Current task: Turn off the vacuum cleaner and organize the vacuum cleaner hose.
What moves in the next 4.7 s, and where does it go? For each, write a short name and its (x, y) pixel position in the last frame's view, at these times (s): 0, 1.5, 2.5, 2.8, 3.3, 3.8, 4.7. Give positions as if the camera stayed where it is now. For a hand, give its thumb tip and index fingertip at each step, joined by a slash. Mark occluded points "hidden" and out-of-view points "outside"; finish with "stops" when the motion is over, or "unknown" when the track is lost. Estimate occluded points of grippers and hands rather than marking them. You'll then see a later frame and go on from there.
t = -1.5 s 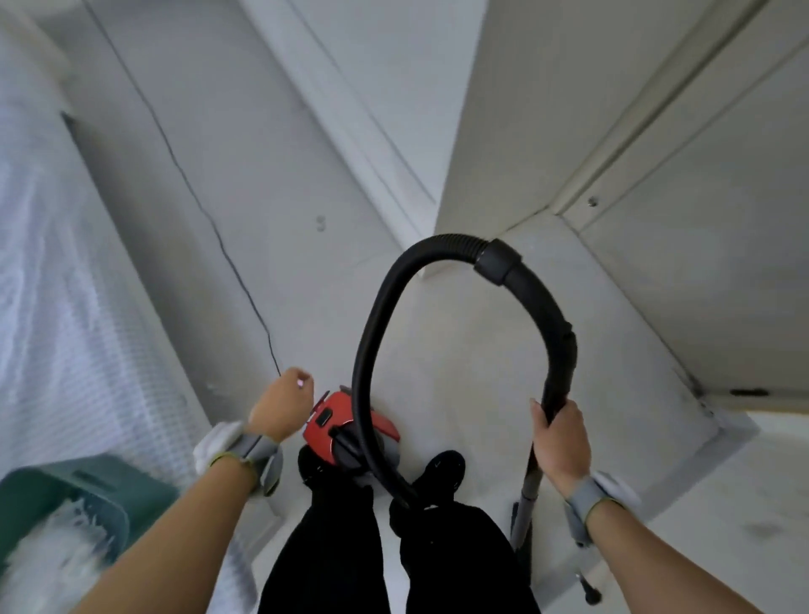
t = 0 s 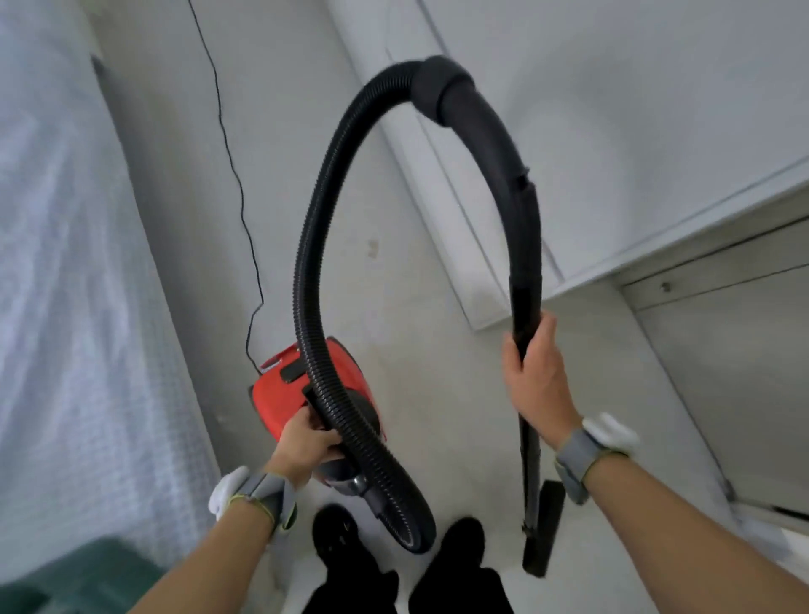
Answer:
red canister vacuum cleaner: (316, 399) (312, 70) (304, 26) stops
black vacuum hose with wand: (478, 127) outside outside outside (575, 64) (545, 73) outside
left hand: (346, 443)/(334, 425) (320, 98)/(317, 94) (280, 29)/(280, 38) outside outside outside outside
right hand: (507, 335)/(521, 321) (401, 55)/(410, 47) (384, 20)/(393, 15) (416, 2)/outside (505, 77)/(521, 93) (472, 88)/(517, 109) (250, 4)/(256, 9)

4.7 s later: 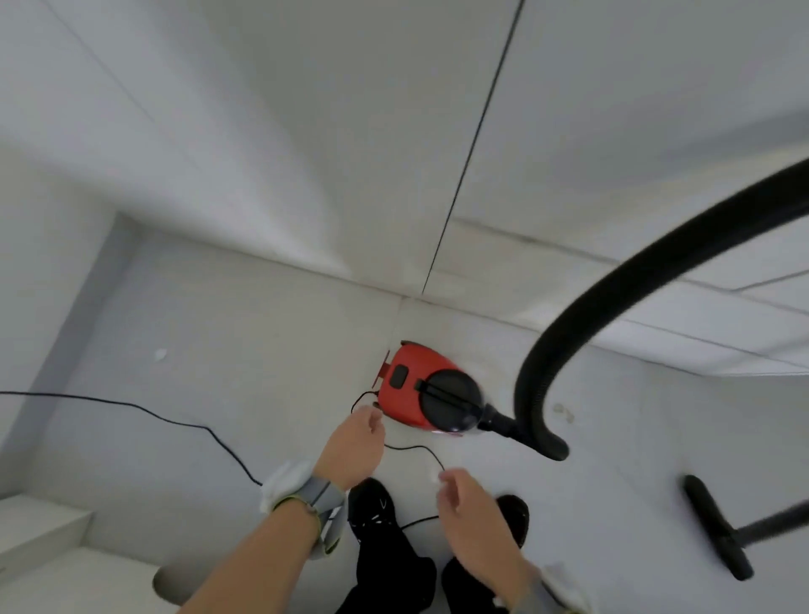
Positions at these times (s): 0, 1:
left hand: (377, 422)/(381, 413) (394, 398)/(398, 375)
right hand: (442, 491)/(436, 477) (424, 396)/(436, 389)

